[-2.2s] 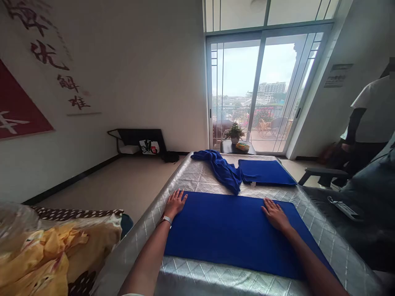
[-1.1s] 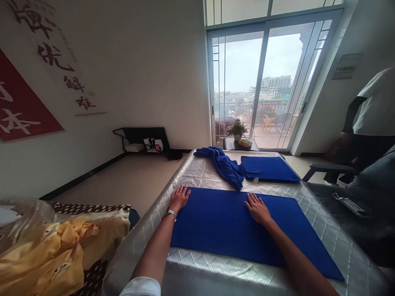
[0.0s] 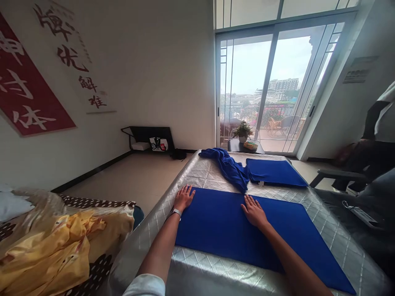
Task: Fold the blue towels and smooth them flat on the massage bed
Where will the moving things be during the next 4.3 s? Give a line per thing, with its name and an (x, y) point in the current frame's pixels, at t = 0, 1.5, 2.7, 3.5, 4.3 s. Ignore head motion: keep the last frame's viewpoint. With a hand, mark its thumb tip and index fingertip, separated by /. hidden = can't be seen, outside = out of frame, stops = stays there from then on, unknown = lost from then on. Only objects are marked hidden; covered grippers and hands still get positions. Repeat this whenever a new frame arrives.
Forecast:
right hand: (242, 205)/(245, 197) (292, 211)/(296, 204) (265, 208)/(268, 199) (231, 212)/(235, 202) (258, 217)/(261, 207)

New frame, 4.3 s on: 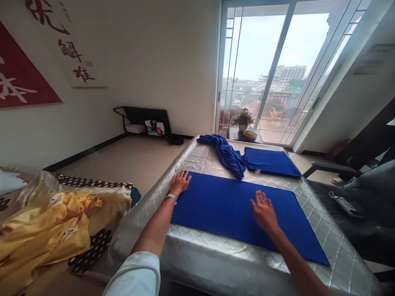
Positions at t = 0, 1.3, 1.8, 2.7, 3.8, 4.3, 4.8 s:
left hand: (191, 177)/(188, 171) (205, 208)/(203, 195) (180, 204)/(174, 193) unknown
right hand: (252, 203)/(256, 193) (288, 232)/(290, 219) (270, 223)/(271, 212) (298, 234)/(302, 223) (299, 232)/(302, 221) (225, 207)/(230, 197) (292, 223)/(298, 214)

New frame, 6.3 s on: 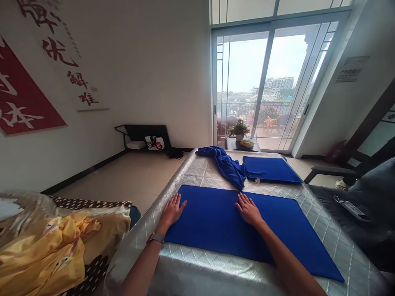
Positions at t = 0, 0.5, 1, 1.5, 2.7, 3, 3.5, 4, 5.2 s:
blue towel: (239, 224) (239, 224) (239, 224) (239, 224) (220, 219) (206, 218) (206, 215) (205, 215) (264, 249)
left hand: (185, 201)/(180, 194) (185, 199)/(179, 193) (321, 278)/(309, 257) (339, 278)/(331, 280) (200, 234)/(204, 232) (165, 233)/(167, 231) (156, 230)/(159, 231) (160, 228)/(160, 223) (181, 198)/(186, 188)
right hand: (237, 203)/(238, 194) (295, 204)/(290, 198) (294, 200)/(292, 199) (292, 198)/(293, 201) (230, 179)/(227, 176) (198, 177)/(195, 176) (186, 184)/(184, 183) (188, 180)/(186, 180) (329, 199)/(320, 189)

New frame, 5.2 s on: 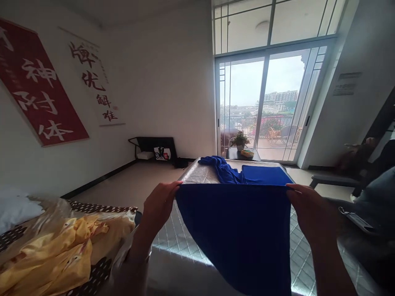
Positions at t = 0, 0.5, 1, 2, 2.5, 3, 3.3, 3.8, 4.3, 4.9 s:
blue towel: (241, 234) (246, 227) (270, 253) (234, 235) (233, 233) (228, 238) (225, 224) (223, 208) (226, 221) (226, 222)
left hand: (177, 189)/(181, 184) (191, 189)/(190, 192) (209, 218)/(212, 218) (189, 233)/(192, 234) (189, 231)/(191, 229) (178, 208)/(181, 206) (193, 178)/(194, 179) (189, 209)/(191, 213) (192, 233)/(194, 235) (192, 240)/(195, 241)
right hand: (288, 191)/(286, 185) (312, 206)/(305, 201) (335, 203)/(332, 198) unknown

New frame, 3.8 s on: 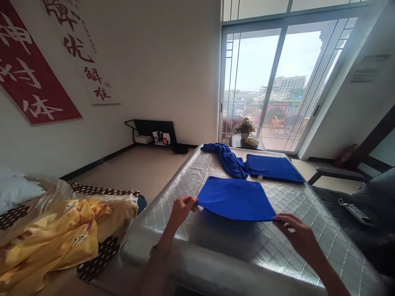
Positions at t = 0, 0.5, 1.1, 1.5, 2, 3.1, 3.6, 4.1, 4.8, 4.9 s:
blue towel: (236, 199) (236, 211) (236, 212) stops
left hand: (197, 198)/(199, 201) (200, 220)/(201, 222) (199, 227)/(202, 228) (206, 223)/(209, 220) (241, 230)/(239, 214) (220, 218)/(210, 205) (248, 219)/(243, 205) (216, 208)/(208, 197) (243, 204)/(238, 193) (255, 205)/(252, 195)
right hand: (277, 224)/(274, 221) (275, 251)/(268, 249) (262, 233)/(260, 230) (256, 234)/(262, 222) (256, 234)/(261, 222) (253, 215)/(259, 206) (257, 216)/(261, 207) (256, 213)/(260, 204) (256, 198)/(261, 191) (257, 198)/(260, 191)

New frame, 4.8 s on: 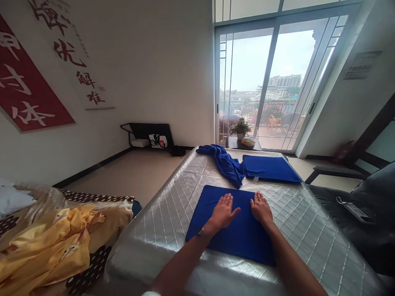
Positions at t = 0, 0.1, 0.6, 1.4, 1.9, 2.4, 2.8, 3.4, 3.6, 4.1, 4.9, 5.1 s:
left hand: (238, 208)/(233, 196) (250, 209)/(247, 197) (216, 194)/(210, 186) (249, 200)/(244, 190) (223, 194)/(219, 188) unknown

